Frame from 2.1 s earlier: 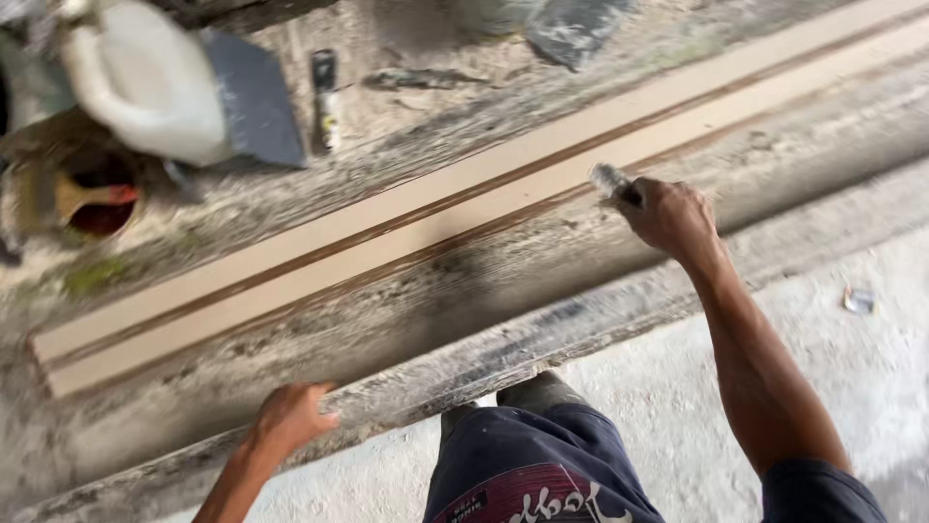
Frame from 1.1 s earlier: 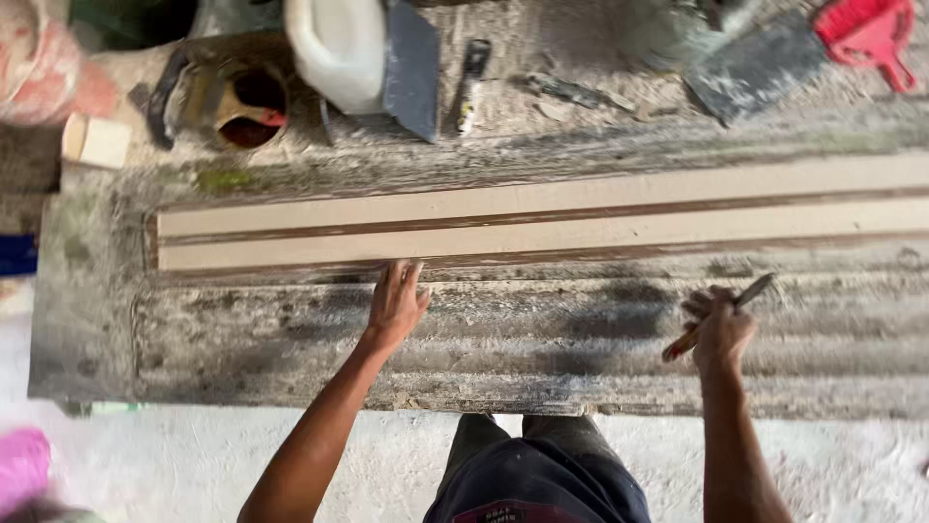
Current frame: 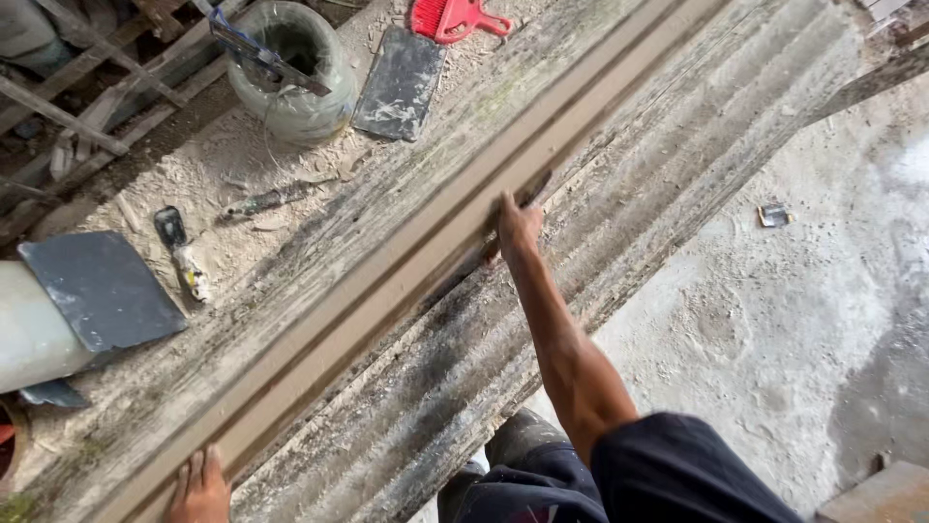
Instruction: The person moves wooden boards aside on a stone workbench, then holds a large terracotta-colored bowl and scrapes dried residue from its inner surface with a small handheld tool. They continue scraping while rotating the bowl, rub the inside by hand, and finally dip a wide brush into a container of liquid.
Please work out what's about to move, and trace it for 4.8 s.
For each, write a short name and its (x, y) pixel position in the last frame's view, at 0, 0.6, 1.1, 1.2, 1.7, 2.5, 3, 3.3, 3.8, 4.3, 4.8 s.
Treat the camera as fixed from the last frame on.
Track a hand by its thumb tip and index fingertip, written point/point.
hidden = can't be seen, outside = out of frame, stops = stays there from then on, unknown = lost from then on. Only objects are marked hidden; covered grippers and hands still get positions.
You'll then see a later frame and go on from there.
long plaster-crusted molding mold: (428, 244) (421, 259) (409, 239) (410, 237) (373, 186) stops
narrow wooden-handled scraper: (528, 200) (523, 196) (549, 266) (567, 297) (489, 311) (626, 284) (762, 160) (835, 82) (816, 68) (776, 13) (775, 2)
left hand: (232, 447)/(219, 416) (243, 470)/(227, 436) (251, 386)/(210, 360) (256, 385)/(216, 360) (286, 427)/(247, 418) (522, 421)/(518, 428) (680, 274)/(647, 257) (732, 148)/(679, 120) (721, 160)/(656, 139) (722, 152)/(661, 129) (719, 150)/(658, 127)
right hand: (504, 185)/(513, 197) (493, 179)/(552, 166) (528, 267)/(542, 254) (546, 293)/(556, 282) (492, 328)/(489, 313) (639, 301)/(621, 281) (771, 168)/(754, 158) (841, 91)/(829, 83) (822, 70)/(803, 59) (789, 17)/(769, 16) (790, 10)/(768, 8)

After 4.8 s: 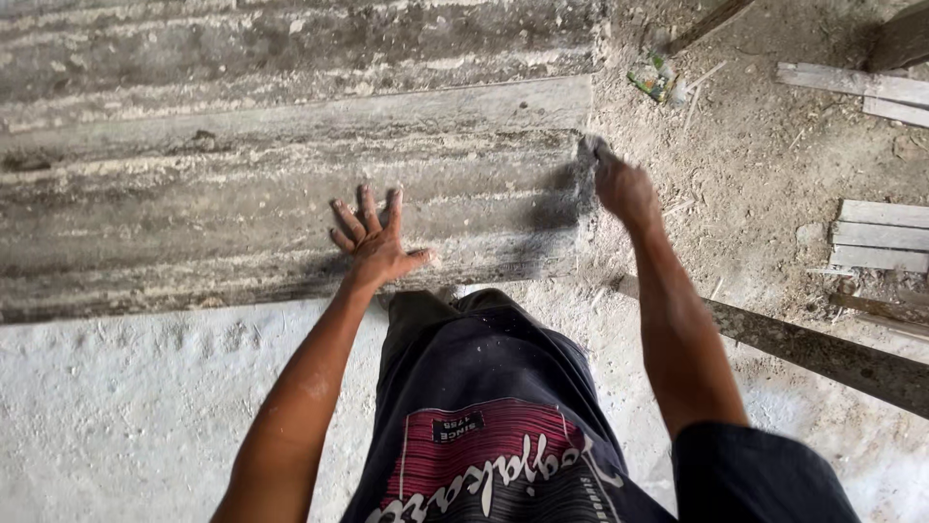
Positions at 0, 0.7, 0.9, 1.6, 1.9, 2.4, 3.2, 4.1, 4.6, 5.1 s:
narrow wooden-handled scraper: (602, 155) (500, 243) (431, 225) (107, 219) outside outside outside hidden hidden hidden
left hand: (432, 257)/(391, 191) (279, 356)/(267, 351) (266, 373)/(265, 380) (53, 461)/(73, 461) (26, 453)/(63, 461) outside outside outside outside outside
right hand: (603, 173)/(600, 157) (523, 255)/(504, 233) (461, 244)/(440, 215) (114, 237)/(120, 210) outside outside outside outside outside outside

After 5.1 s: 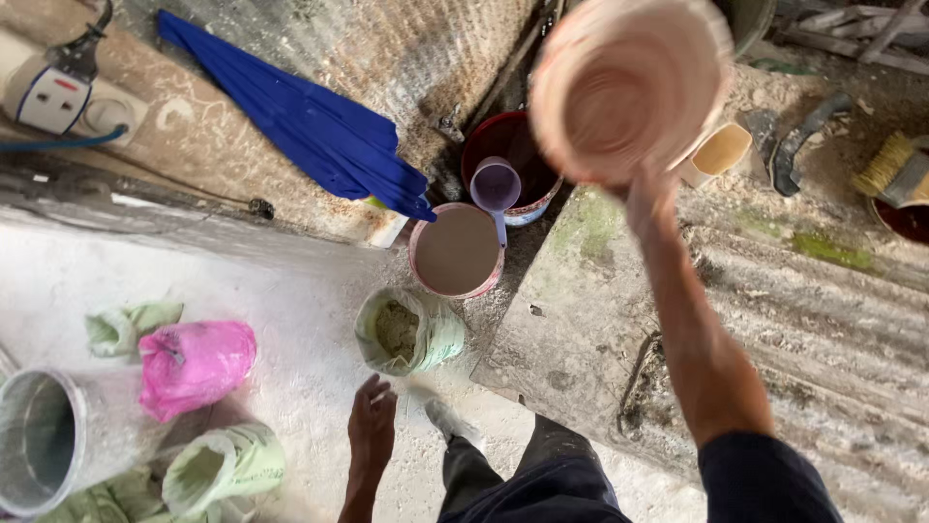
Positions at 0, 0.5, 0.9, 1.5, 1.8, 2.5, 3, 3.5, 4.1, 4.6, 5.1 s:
orange plastic bucket: (631, 90) (402, 397) (377, 462) outside outside outside outside outside outside (324, 504) (361, 465)
left hand: (388, 393)/(375, 376) (352, 327)/(389, 314) (400, 360)/(423, 357) (280, 447)/(316, 408) (260, 508)/(309, 456) (307, 513)/(330, 471) (191, 513)/(226, 470) (156, 465)/(194, 429) (199, 511)/(234, 452) (282, 466)/(310, 425) (339, 401)/(359, 408)
right hand: (640, 155)/(636, 162) (527, 442)/(517, 403) (494, 445)/(507, 415) outside/(500, 501) outside outside/(434, 519) outside/(414, 516) outside outside/(356, 505) (417, 477)/(384, 478) (439, 478)/(429, 476)

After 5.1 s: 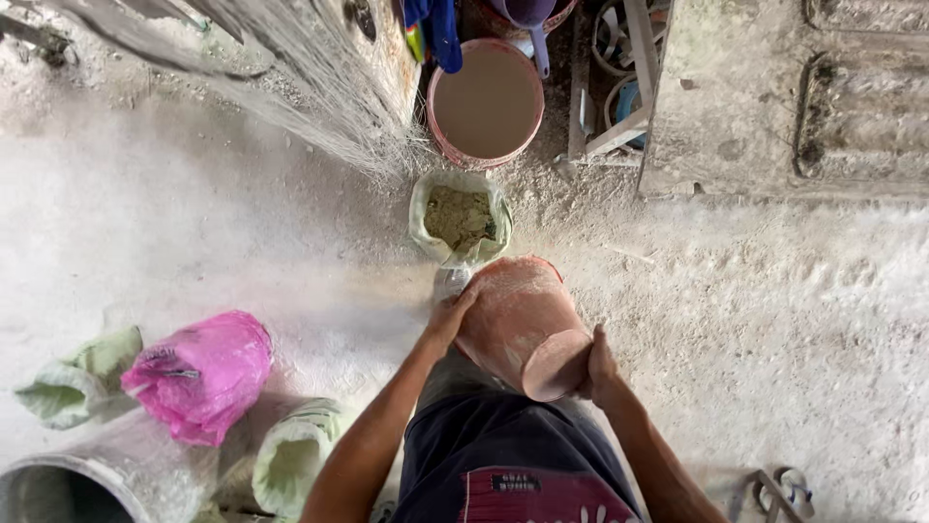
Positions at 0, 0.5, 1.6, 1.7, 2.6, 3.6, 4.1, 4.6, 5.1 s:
orange plastic bucket: (525, 327) (518, 161) (731, 53) (730, 70) (699, 32) (691, 55) (727, 33) (734, 34) (708, 38)
left hand: (476, 274)/(481, 284) (438, 167)/(455, 157) (735, 129)/(717, 134) (728, 42)/(682, 80) (690, 25)/(657, 58) (738, 193)/(739, 195) (683, 119)/(647, 128) (667, 109)/(658, 97) (642, 104)/(629, 99)
right hand: (593, 309)/(563, 322) (927, 324)/outside (760, 322)/(774, 304) (759, 318)/(767, 303) (915, 198)/(905, 192) outside outside outside (839, 104)/(809, 127)

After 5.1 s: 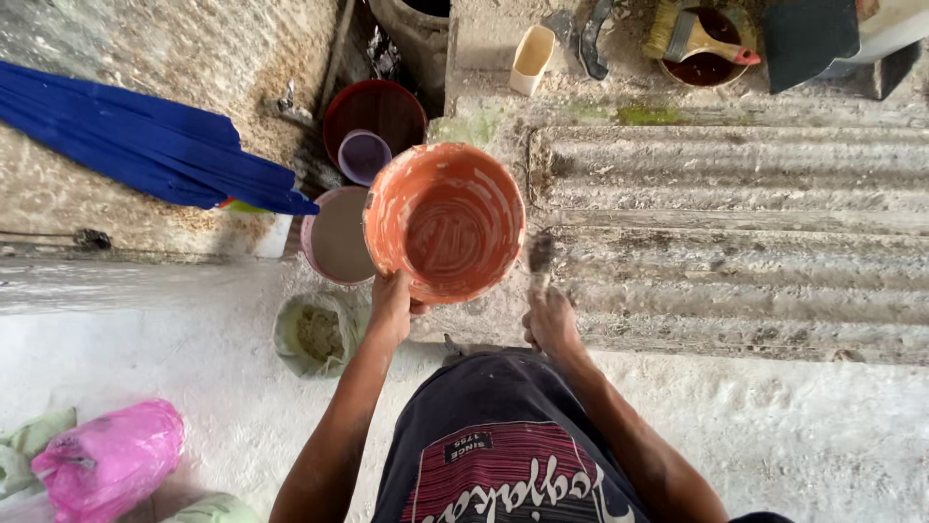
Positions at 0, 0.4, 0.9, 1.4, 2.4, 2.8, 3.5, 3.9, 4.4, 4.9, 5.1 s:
dark-bladed putty knife: (540, 273) (578, 247) (530, 257) (492, 296) (515, 286) (502, 306) (480, 321) (501, 301) (509, 301) (482, 302) (477, 304)
orange plastic bucket: (444, 224) (434, 218) (462, 231) (468, 240) (452, 265) (462, 270) (457, 276) (460, 274) (457, 269) (449, 266) (447, 265)
left hand: (405, 270)/(405, 261) (401, 266)/(397, 257) (420, 283)/(414, 266) (428, 289)/(400, 271) (421, 313)/(406, 302) (425, 316)/(411, 294) (420, 319)/(418, 306) (430, 324)/(397, 292) (409, 314)/(393, 274) (418, 327)/(405, 302) (421, 315)/(407, 288)
right hand: (549, 280)/(537, 295) (570, 282)/(561, 290) (545, 281)/(546, 272) (518, 314)/(518, 316) (518, 322)/(489, 297) (508, 349)/(497, 322) (486, 341)/(481, 324) (499, 312)/(496, 293) (499, 314)/(512, 309) (490, 302)/(490, 311) (471, 307)/(472, 311)

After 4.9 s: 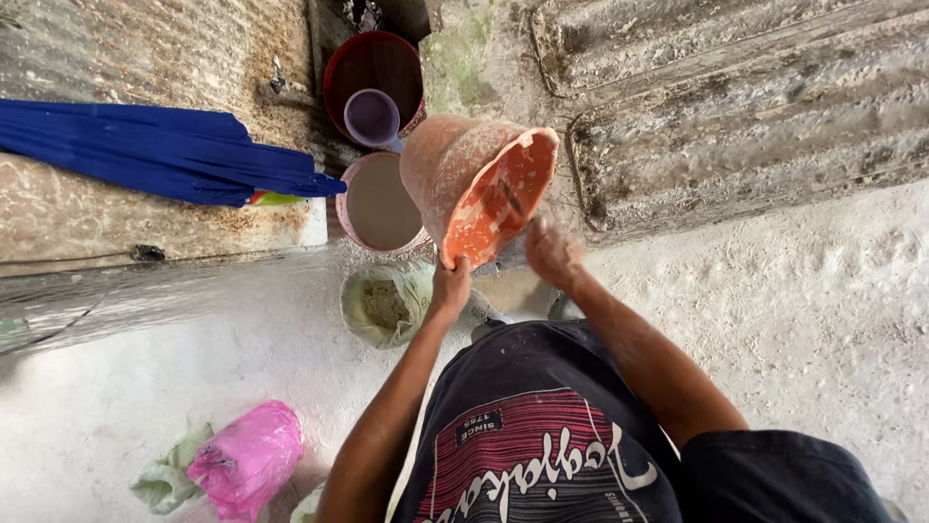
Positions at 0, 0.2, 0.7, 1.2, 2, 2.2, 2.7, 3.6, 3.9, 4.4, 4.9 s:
dark-bladed putty knife: (517, 205) (512, 206) (511, 208) (494, 243) (488, 251) (501, 248) (528, 225) (527, 237) (531, 227) (497, 247) (533, 187)
orange plastic bucket: (476, 186) (474, 184) (476, 179) (473, 183) (464, 198) (464, 204) (462, 213) (463, 216) (464, 212) (449, 185) (414, 189)
left hand: (463, 260)/(444, 239) (462, 247)/(441, 224) (464, 242)/(431, 214) (463, 256)/(437, 238) (467, 265)/(457, 253) (467, 272)/(469, 269) (478, 273)/(484, 286) (476, 274)/(483, 281) (471, 263)/(480, 256) (439, 253)/(459, 258) (444, 254)/(455, 249)
right hand: (531, 213)/(535, 225) (511, 222)/(515, 229) (522, 211)/(529, 234) (507, 255)/(510, 262) (516, 267)/(506, 256) (524, 248)/(518, 237) (540, 249)/(546, 236) (537, 262)/(546, 249) (547, 258)/(555, 247) (540, 255)/(514, 244) (523, 215)/(531, 228)

